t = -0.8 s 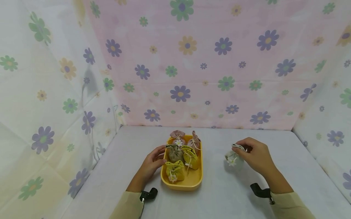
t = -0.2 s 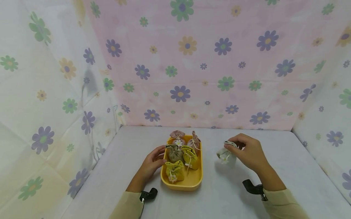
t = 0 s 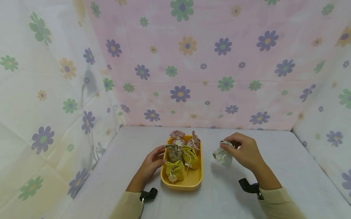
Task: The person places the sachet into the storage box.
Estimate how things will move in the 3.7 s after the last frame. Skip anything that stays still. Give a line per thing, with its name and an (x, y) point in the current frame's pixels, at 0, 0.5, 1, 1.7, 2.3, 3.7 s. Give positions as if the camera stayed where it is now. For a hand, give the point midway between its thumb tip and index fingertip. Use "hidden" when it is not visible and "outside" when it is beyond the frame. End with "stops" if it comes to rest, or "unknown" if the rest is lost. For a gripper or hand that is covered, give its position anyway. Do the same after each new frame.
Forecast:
pale blue-green drawstring sachet: (223, 154) (216, 153) (210, 154) (205, 158) (199, 162) hidden
right hand: (218, 145) (211, 143) (204, 143) (198, 147) (193, 150) unknown

